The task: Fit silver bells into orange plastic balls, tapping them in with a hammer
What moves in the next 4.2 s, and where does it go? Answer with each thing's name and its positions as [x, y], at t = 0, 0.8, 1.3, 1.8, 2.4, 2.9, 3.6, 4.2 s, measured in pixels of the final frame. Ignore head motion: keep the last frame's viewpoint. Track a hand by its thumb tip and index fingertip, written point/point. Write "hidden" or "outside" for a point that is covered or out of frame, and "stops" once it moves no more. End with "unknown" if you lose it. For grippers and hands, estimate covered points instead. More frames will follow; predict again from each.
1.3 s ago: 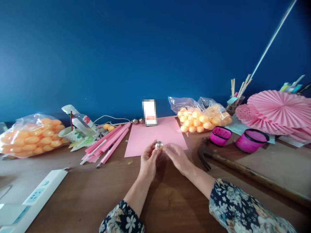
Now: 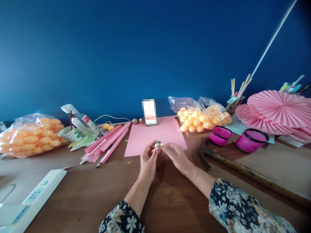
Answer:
right hand: [164, 147]/[162, 151] [164, 147]/[162, 151] [164, 148]/[162, 152] [163, 148]/[162, 152] [163, 148]/[162, 152] [164, 146]/[164, 150] [174, 138]/[174, 141] [174, 140]/[172, 140]

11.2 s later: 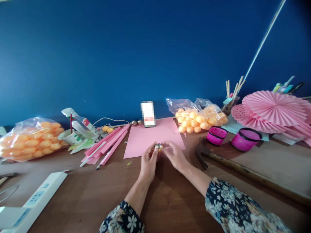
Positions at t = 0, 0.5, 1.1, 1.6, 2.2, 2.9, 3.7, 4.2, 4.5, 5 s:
orange ball covered with silver pieces: [158, 148] [158, 148] [150, 147] [138, 148] [151, 148] stops
small magenta cup with black rim: [216, 136] [216, 136] [219, 136] [216, 135] [177, 142] [170, 144] [170, 140] [171, 135] [198, 128] [213, 128]
left hand: [157, 149]/[156, 142] [159, 149]/[157, 143] [145, 145]/[150, 145] [133, 145]/[138, 144] [148, 145]/[152, 142] stops
right hand: [162, 148]/[161, 145] [162, 148]/[161, 146] [216, 138]/[226, 128] [212, 136]/[221, 129] [182, 146]/[176, 135] [169, 146]/[159, 144] [177, 143]/[168, 135] [169, 141]/[172, 127] [194, 132]/[202, 119] [209, 128]/[219, 121]

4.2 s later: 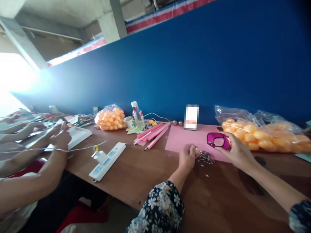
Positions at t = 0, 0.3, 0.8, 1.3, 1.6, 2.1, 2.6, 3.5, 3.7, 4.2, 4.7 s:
orange ball covered with silver pieces: [196, 151] [196, 150] [195, 149] [194, 148] [192, 147] [192, 146] [192, 146] [193, 147] [193, 147] [193, 147] [198, 148]
small magenta cup with black rim: [218, 142] [258, 143] [284, 150] [283, 153] stops
pile of small silver bells: [205, 158] [205, 158] [205, 158] [205, 158] [205, 158] [201, 155] [207, 156] [212, 153] [214, 151] [224, 150] [224, 150]
left hand: [193, 145]/[196, 146] [194, 145]/[195, 145] [194, 144]/[195, 144] [192, 142]/[193, 142] [192, 142]/[192, 142] [190, 142]/[192, 142] [191, 142]/[190, 139] [191, 143]/[191, 141] [192, 143]/[192, 142] [191, 143]/[191, 141] [197, 146]/[196, 141]
right hand: [216, 146]/[222, 133] [252, 145]/[269, 134] [277, 147]/[298, 143] [273, 151]/outside [209, 180]/[213, 151] [198, 161]/[202, 142] [221, 148]/[216, 144] [214, 165]/[215, 162] [212, 160]/[213, 159] [217, 156]/[215, 156] [217, 156]/[215, 158]

